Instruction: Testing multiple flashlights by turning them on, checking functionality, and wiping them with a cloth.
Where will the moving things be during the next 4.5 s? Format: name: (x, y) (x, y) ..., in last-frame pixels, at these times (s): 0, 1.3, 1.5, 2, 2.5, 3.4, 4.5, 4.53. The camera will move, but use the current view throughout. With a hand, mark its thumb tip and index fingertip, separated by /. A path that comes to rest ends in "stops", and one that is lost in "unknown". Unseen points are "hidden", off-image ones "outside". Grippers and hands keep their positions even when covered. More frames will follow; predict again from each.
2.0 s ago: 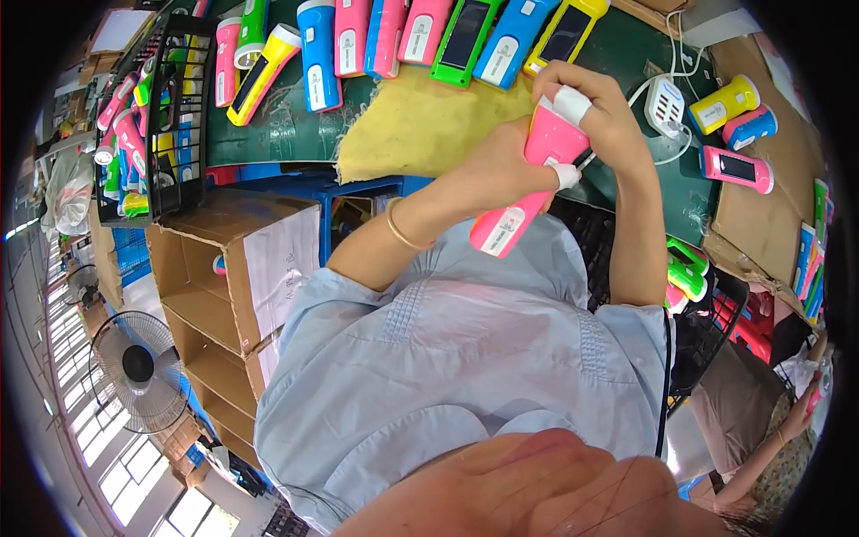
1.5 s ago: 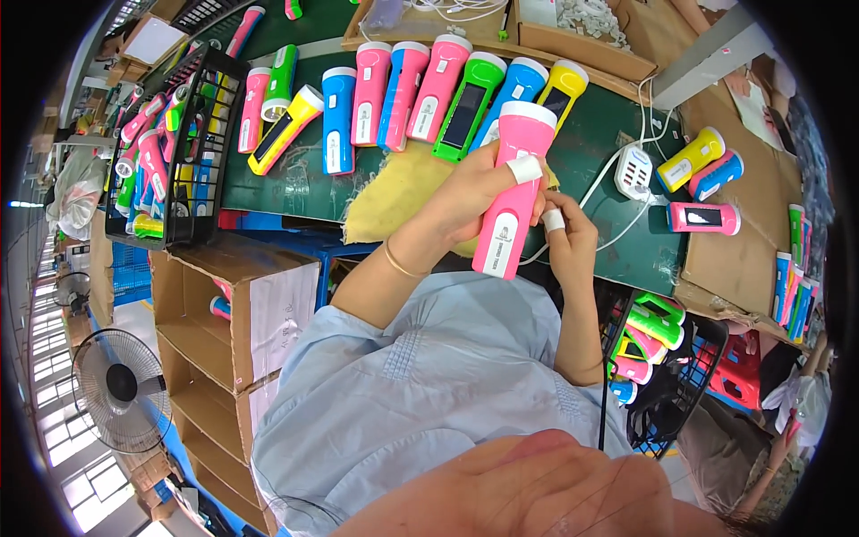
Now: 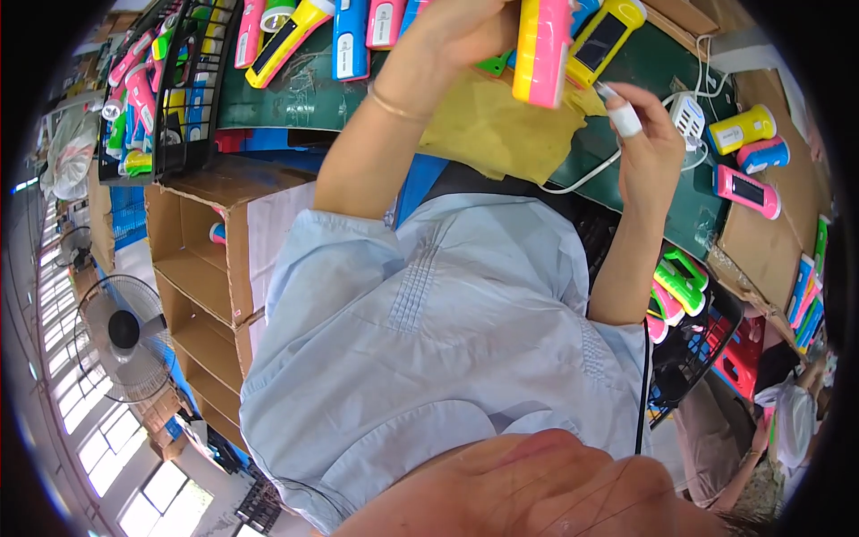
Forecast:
pink and yellow flashlight: (544, 40) (556, 89) (552, 99) (564, 105) (570, 93) (567, 93) (519, 158) (513, 159)
white charging cable: (577, 184) (569, 186) (567, 186) (574, 183) (569, 187) (557, 190) (614, 148) (610, 151)
left hand: outside (545, 86)/(551, 71) (559, 97)/(558, 86) (570, 137)/(563, 74) (581, 125)/(550, 57) (505, 10)/(553, 36) (530, 221)/(515, 178) (529, 218)/(512, 175)
right hand: (610, 97)/(608, 86) (581, 137)/(576, 125) (582, 158)/(574, 159) (586, 120)/(591, 131) (578, 109)/(589, 113) (543, 114)/(539, 87) (515, 126)/(542, 103) (513, 126)/(539, 106)

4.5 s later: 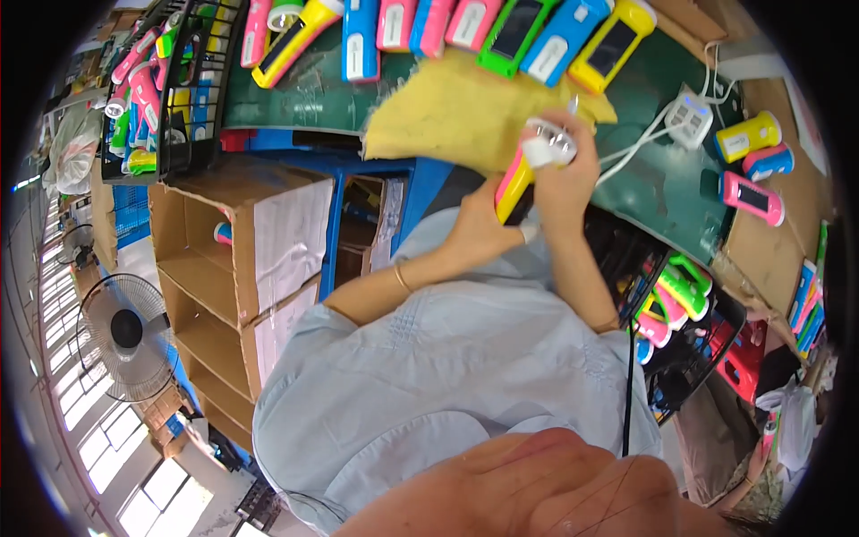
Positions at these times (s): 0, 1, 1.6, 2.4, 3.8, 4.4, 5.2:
pink and yellow flashlight: (525, 172) (577, 137) (555, 115) (765, 213) (763, 283) stops
pink and green flashlight: hidden hidden hidden hidden (572, 107) (537, 51) (545, 80)
white charging cable: (619, 164) (649, 159) (650, 149) (616, 185) (575, 201) (583, 195) (642, 164)
left hand: (537, 227)/(520, 184) (553, 145)/(599, 188) (534, 100)/(556, 59) outside (587, 54)/(602, 75) outside outside/(578, 37)
right hand: (523, 137)/(550, 117) (595, 144)/(553, 127) (547, 170)/(587, 136) (774, 242)/(777, 246) (596, 161)/(585, 145) (627, 137)/(622, 124) (558, 202)/(550, 169)

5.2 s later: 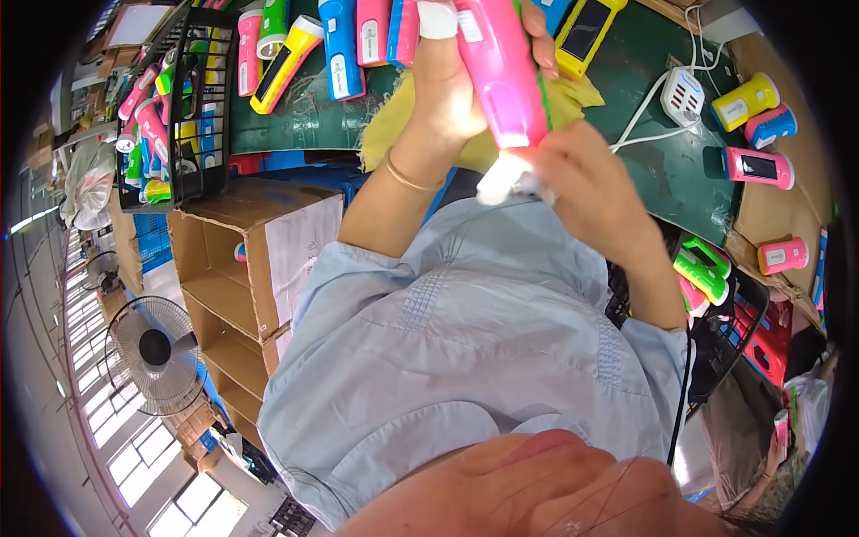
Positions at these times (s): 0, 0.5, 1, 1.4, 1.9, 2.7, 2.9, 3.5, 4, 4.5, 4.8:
pink and green flashlight: (503, 67) (529, 121) (548, 146) (540, 109) (536, 108) (563, 144) (539, 121) (553, 101) (579, 96) (590, 88) (637, 98)
white charging cable: (625, 137) (626, 123) (629, 119) (570, 184) (570, 184) (603, 168) (589, 185) (633, 132) (582, 183) (573, 182) (571, 179)
left hand: (410, 4)/(528, 17) (531, 154)/(561, 96) (548, 175)/(551, 97) (563, 139)/(528, 47) (564, 136)/(536, 78) (582, 168)/(569, 111) (567, 124)/(570, 98) (499, 18)/(587, 49) (514, 4)/(609, 51) (546, 8)/(596, 34) outside/(613, 15)
right hand: (544, 189)/(528, 156) (525, 164)/(548, 119) (596, 147)/(588, 149) (598, 136)/(594, 145) (576, 118)/(580, 122) (607, 86)/(603, 57) (617, 96)/(613, 77) (561, 140)/(565, 126) (584, 127)/(575, 104) (590, 102)/(567, 93) (662, 111)/(607, 108)

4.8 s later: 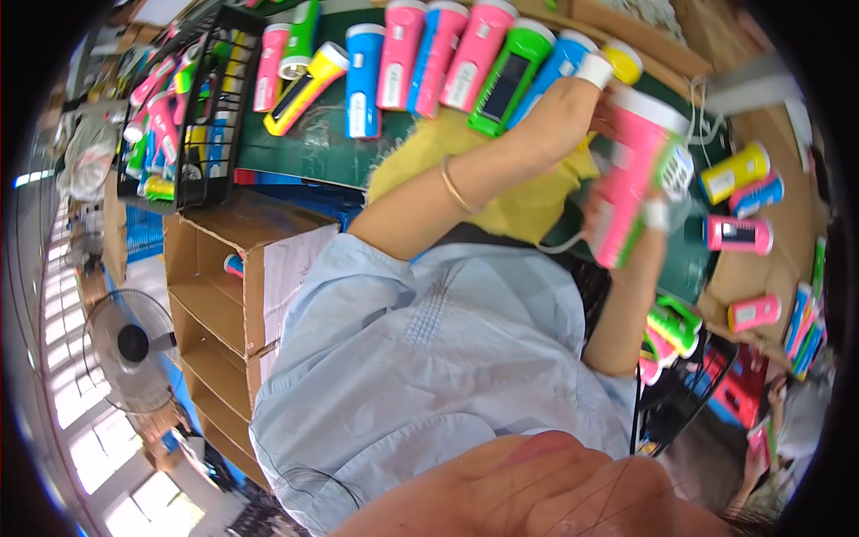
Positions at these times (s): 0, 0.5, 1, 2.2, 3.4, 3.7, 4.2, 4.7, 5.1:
pink and green flashlight: (634, 177) (771, 272) (769, 263) stops
pink and blue flashlight: hidden hidden (651, 304) (544, 127) (518, 156) (534, 176) (526, 183) (528, 186) (539, 177)
white charging cable: (560, 247) (607, 235) (579, 243) (570, 247) (595, 236) (621, 211) (556, 255) stops
left hand: (601, 65)/(626, 93) outside (542, 247)/(545, 250) (592, 67)/(537, 20) (454, 70)/(532, 99) (497, 212)/(570, 153) (549, 170)/(556, 159) (551, 176)/(552, 168) (558, 202)/(548, 145)
right hand: (654, 191)/(603, 182) (771, 276)/(773, 281) (607, 234)/(614, 218) (616, 210)/(612, 185) (517, 288)/(504, 277) (511, 223)/(557, 190) (578, 223)/(570, 226) (575, 223)/(567, 228) (583, 203)/(574, 198)

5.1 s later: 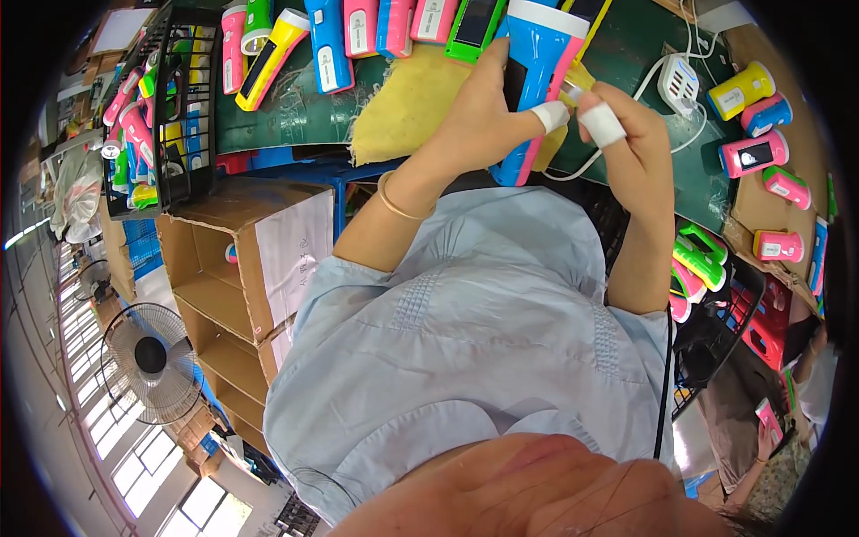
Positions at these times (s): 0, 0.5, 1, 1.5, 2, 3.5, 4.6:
pink and blue flashlight: (534, 91) (539, 80) (543, 80) (535, 75) (534, 77) (485, 152) (590, 98)
white charging cable: (572, 176) (566, 177) (564, 176) (566, 179) (631, 108) (601, 127) (648, 87)
left hand: (559, 114)/(538, 59) (566, 110)/(529, 52) outside/(541, 10) outside (542, 66)/(554, 41) (510, 205)/(502, 168) (547, 132)/(601, 169)
right hand: (588, 108)/(577, 107) (563, 79)/(571, 82) (552, 109)/(536, 82) (540, 80)/(523, 75) (528, 117)/(537, 88) (477, 127)/(519, 100) (613, 99)/(568, 82)

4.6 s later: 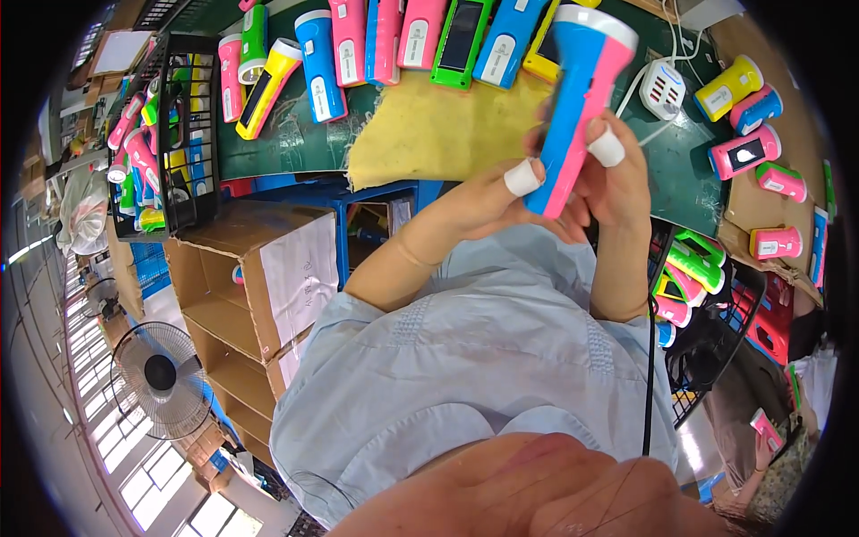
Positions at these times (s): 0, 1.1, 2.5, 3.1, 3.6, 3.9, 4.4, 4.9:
pink and blue flashlight: (577, 110) (514, 68) (784, 186) stops
green flashlight with pink back: hidden hidden outside (528, 145) (528, 103) (531, 128) (529, 190) (522, 195)
white charging cable: (627, 98) (607, 123) (605, 159) (606, 138) (612, 128) (566, 189) (573, 178) (574, 176)
left hand: (527, 155)/(585, 185) (418, 15)/(497, 15) outside (543, 138)/(555, 108) (539, 47)/(564, 59) (554, 84)/(568, 93) (564, 204)/(557, 168) (554, 204)/(553, 181)
right hand: (591, 115)/(548, 101) (522, 126)/(520, 106) (712, 137)/(695, 118) (517, 181)/(521, 159) (570, 151)/(554, 142) (613, 118)/(581, 115) (532, 114)/(527, 118) (514, 112)/(515, 123)

